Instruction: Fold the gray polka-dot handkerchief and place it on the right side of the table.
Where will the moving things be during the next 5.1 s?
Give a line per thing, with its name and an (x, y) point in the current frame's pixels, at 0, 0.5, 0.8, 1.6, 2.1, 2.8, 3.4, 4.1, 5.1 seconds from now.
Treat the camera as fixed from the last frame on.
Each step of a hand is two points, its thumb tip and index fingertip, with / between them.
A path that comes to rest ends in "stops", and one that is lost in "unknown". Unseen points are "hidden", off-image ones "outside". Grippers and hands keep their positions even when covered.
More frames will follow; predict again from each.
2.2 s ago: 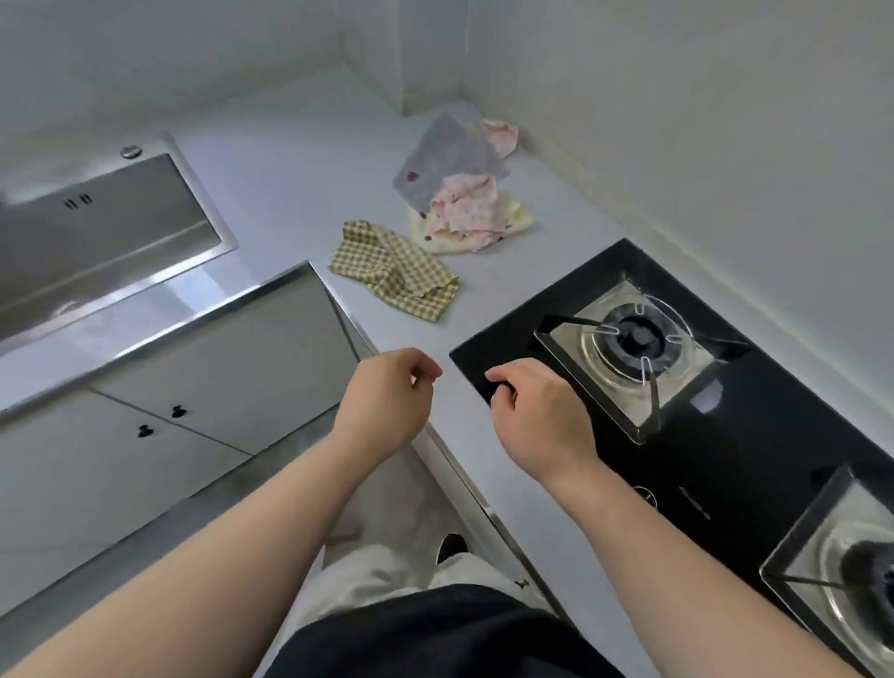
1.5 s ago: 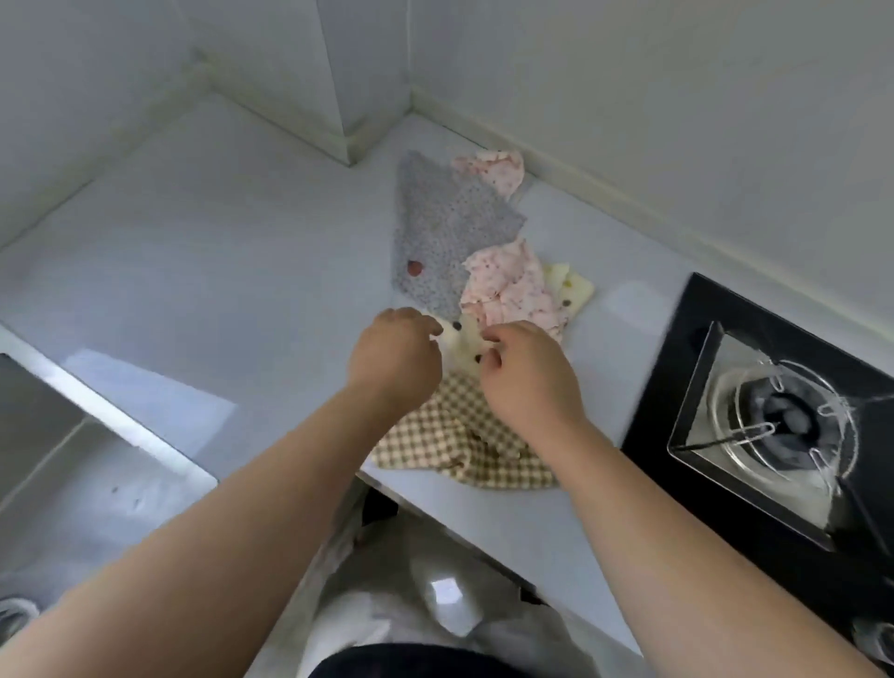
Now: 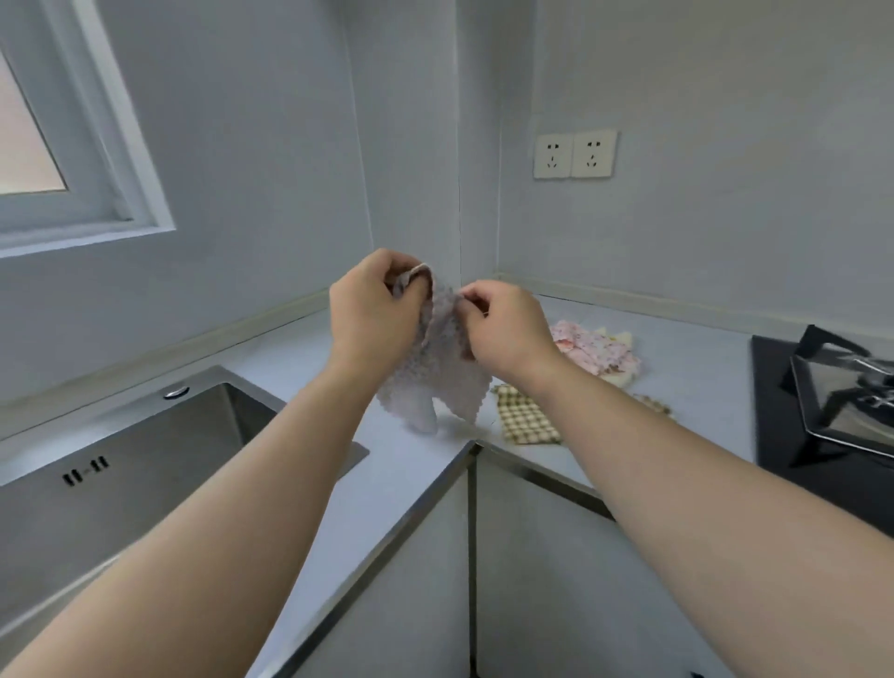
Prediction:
gray polka-dot handkerchief: (436, 361) (427, 408) (328, 428) (382, 407) (436, 413) (422, 385) (406, 381) (403, 400) (402, 402)
left hand: (416, 276)/(423, 273) (244, 266)/(326, 239) (44, 150)/(107, 163) (169, 389)/(205, 380) (332, 378)/(351, 369) (358, 339)/(360, 342) (334, 335)/(352, 329) (330, 401)/(341, 389) (319, 412)/(346, 396)
right hand: (462, 298)/(449, 312) (442, 378)/(390, 250) (350, 310)/(268, 194) (458, 250)/(513, 301) (494, 323)/(483, 353) (473, 348)/(469, 339) (464, 338)/(450, 331) (449, 381)/(445, 372) (459, 395)/(438, 387)

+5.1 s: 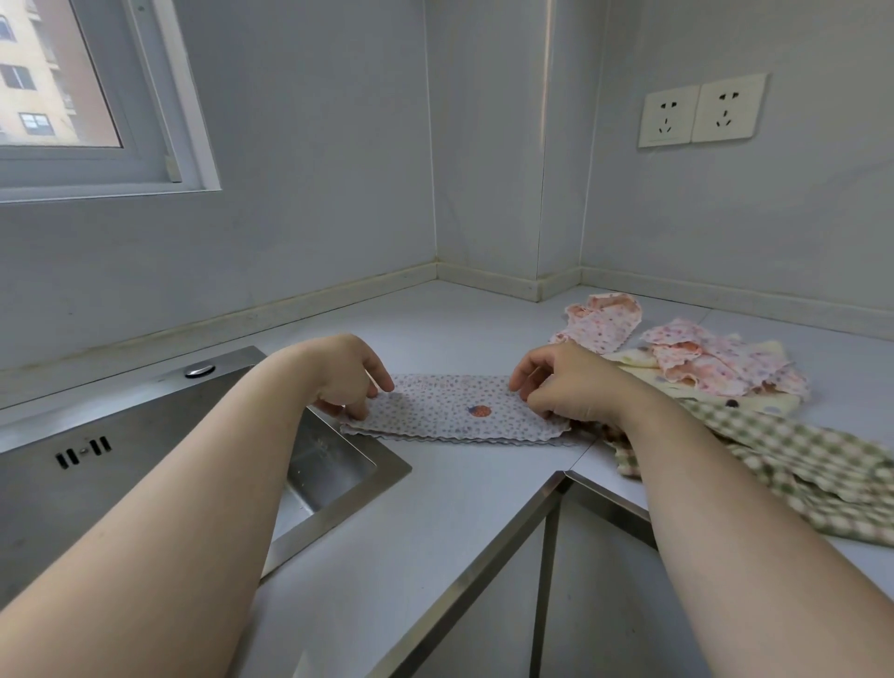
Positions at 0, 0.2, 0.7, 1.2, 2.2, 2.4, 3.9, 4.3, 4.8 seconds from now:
gray polka-dot handkerchief: (458, 410) (458, 409) (465, 409) (460, 410) (508, 406) (520, 406) (473, 429) (470, 431) (454, 388)
left hand: (354, 410)/(390, 394) (361, 422)/(391, 397) (464, 387)/(460, 364) (412, 382)/(389, 364) (530, 431)/(501, 378) (563, 484)/(547, 395) (438, 383)/(465, 366) (457, 378)/(456, 385) (445, 319)/(453, 317)
right hand: (538, 405)/(509, 392) (537, 403)/(511, 390) (472, 388)/(469, 375) (526, 378)/(533, 374) (536, 353)/(524, 317) (534, 346)/(522, 306) (485, 381)/(514, 397) (477, 400)/(506, 403) (485, 353)/(494, 364)

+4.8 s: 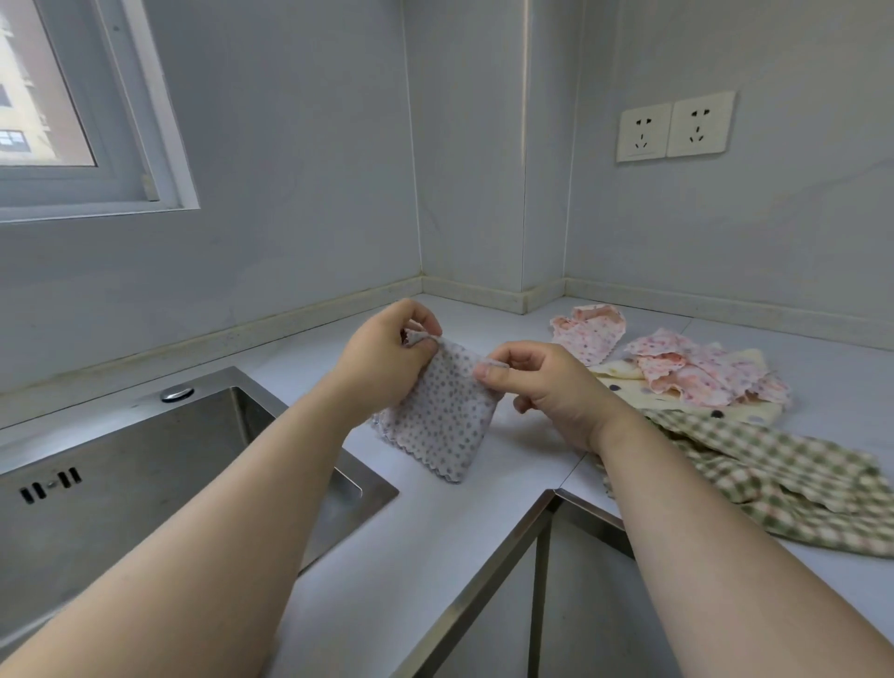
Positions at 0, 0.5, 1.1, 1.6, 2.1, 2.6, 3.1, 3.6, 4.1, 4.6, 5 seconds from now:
gray polka-dot handkerchief: (440, 407) (459, 398) (468, 391) (467, 401) (472, 401) (455, 387) (452, 382) (461, 372) (484, 383) (478, 394) (478, 407)
left hand: (430, 336)/(438, 334) (419, 346)/(424, 341) (432, 352)/(438, 351) (430, 356)/(427, 360) (460, 376)/(443, 383) (449, 343)/(437, 335) (436, 316)/(425, 317) (431, 313)/(435, 319) (437, 333)/(448, 363) (417, 332)/(425, 355) (423, 347)/(429, 369)
right hand: (471, 371)/(480, 381) (486, 336)/(509, 370) (487, 339)/(508, 354) (506, 337)/(513, 354) (513, 342)/(509, 354) (513, 338)/(518, 354) (505, 337)/(515, 350) (503, 322)/(498, 322) (521, 311)/(518, 339) (512, 328)/(514, 363) (513, 342)/(512, 374)

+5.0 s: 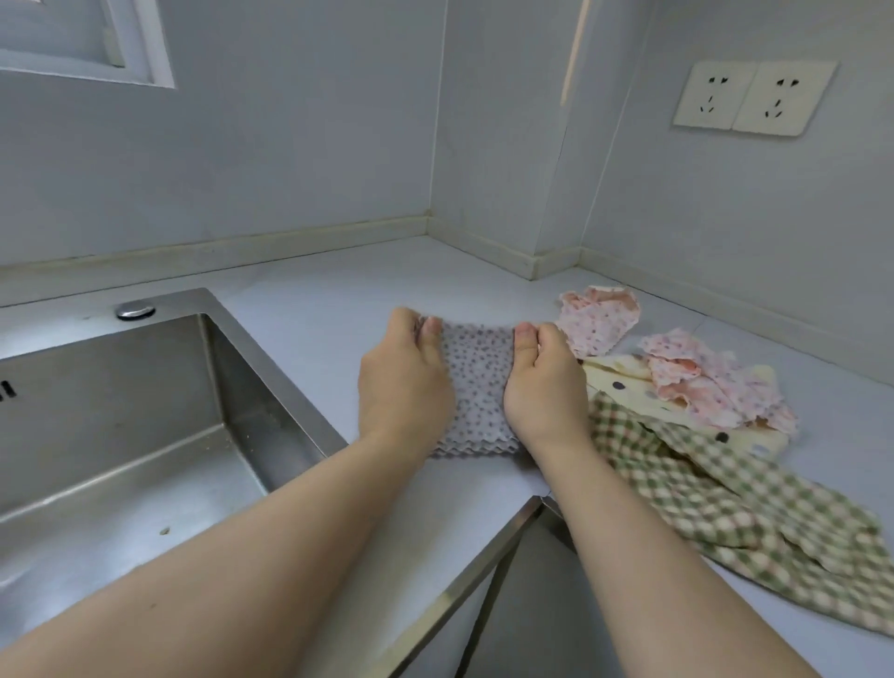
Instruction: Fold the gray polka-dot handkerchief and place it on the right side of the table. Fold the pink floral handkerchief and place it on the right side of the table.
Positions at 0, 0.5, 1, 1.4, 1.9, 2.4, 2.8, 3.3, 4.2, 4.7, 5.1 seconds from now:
gray polka-dot handkerchief: (475, 389) (553, 344) outside hidden hidden hidden hidden hidden hidden hidden hidden
left hand: (424, 314)/(426, 339) (484, 270)/(492, 290) outside unknown
right hand: (525, 322)/(518, 358) (610, 283)/(602, 316) outside unknown

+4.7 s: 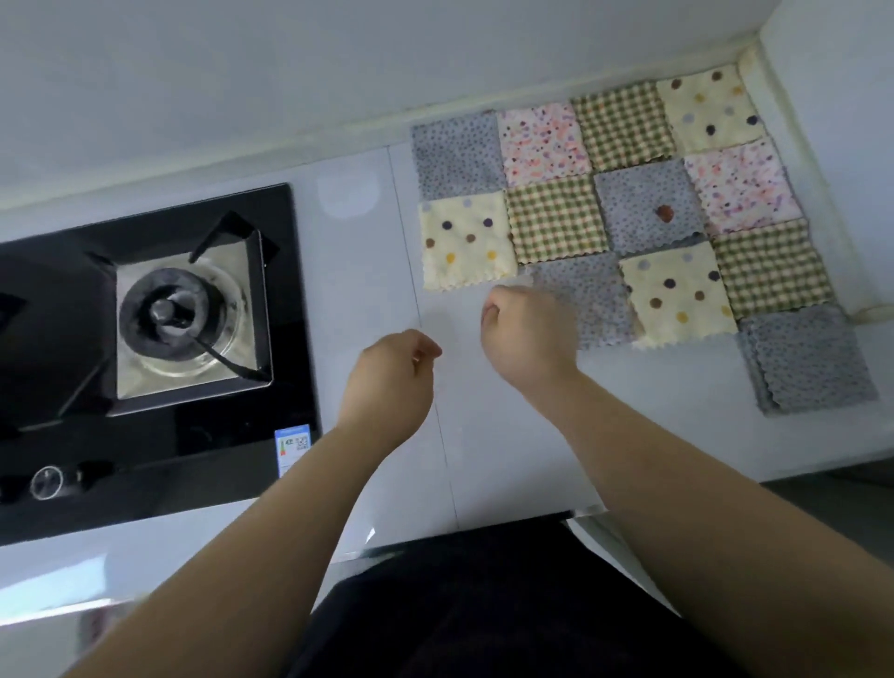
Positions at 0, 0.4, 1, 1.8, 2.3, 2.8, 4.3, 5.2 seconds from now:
left hand: (417, 353)/(436, 349) (277, 476)/(297, 478) outside outside outside outside outside outside
right hand: (504, 310)/(493, 322) (358, 432)/(352, 439) outside outside outside outside outside outside

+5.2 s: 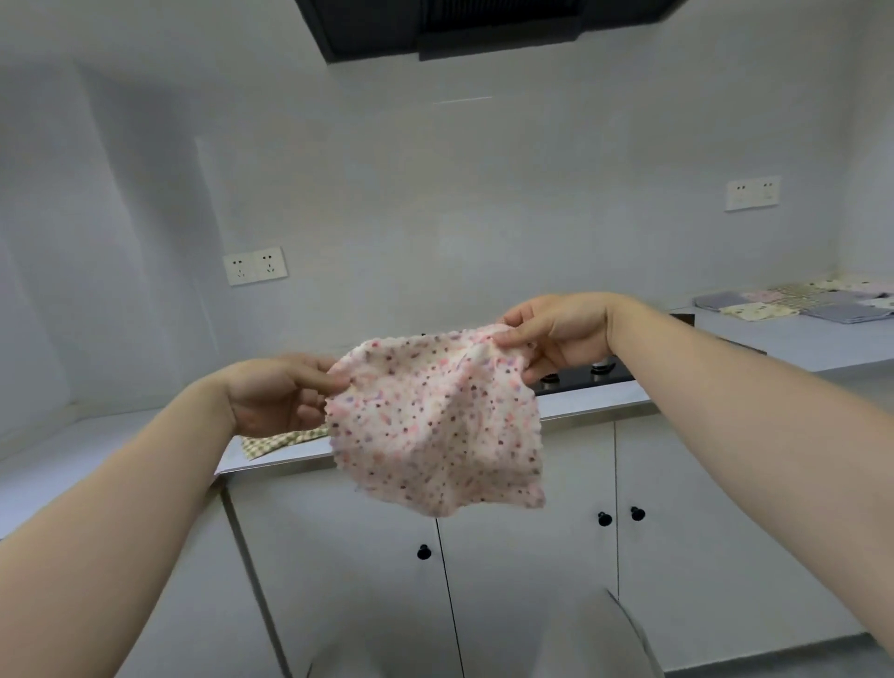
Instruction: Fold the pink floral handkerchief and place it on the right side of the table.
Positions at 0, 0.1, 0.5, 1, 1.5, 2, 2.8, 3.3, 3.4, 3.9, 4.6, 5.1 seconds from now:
pink floral handkerchief: (437, 419) (438, 439) (430, 423) (365, 415) (374, 401) (390, 412) (408, 413) (408, 415) (409, 413) (407, 413) (407, 413) (418, 398)
left hand: (358, 392)/(366, 387) (355, 380)/(364, 381) (348, 387)/(349, 376) (343, 349)/(327, 348) (311, 359)/(319, 344) (344, 432)/(341, 438) (350, 417)/(349, 406) (355, 418)/(359, 411) (352, 419)/(357, 411) (357, 406)/(358, 404) (356, 411)/(355, 408) (362, 391)/(362, 388)
right hand: (495, 348)/(494, 352) (494, 348)/(495, 353) (501, 366)/(487, 349) (411, 483)/(393, 488) (406, 350)/(411, 353) (441, 404)/(449, 407) (446, 391)/(444, 386) (442, 389)/(443, 387) (445, 387)/(443, 382) (444, 393)/(442, 380) (447, 380)/(446, 379) (466, 359)/(466, 360)

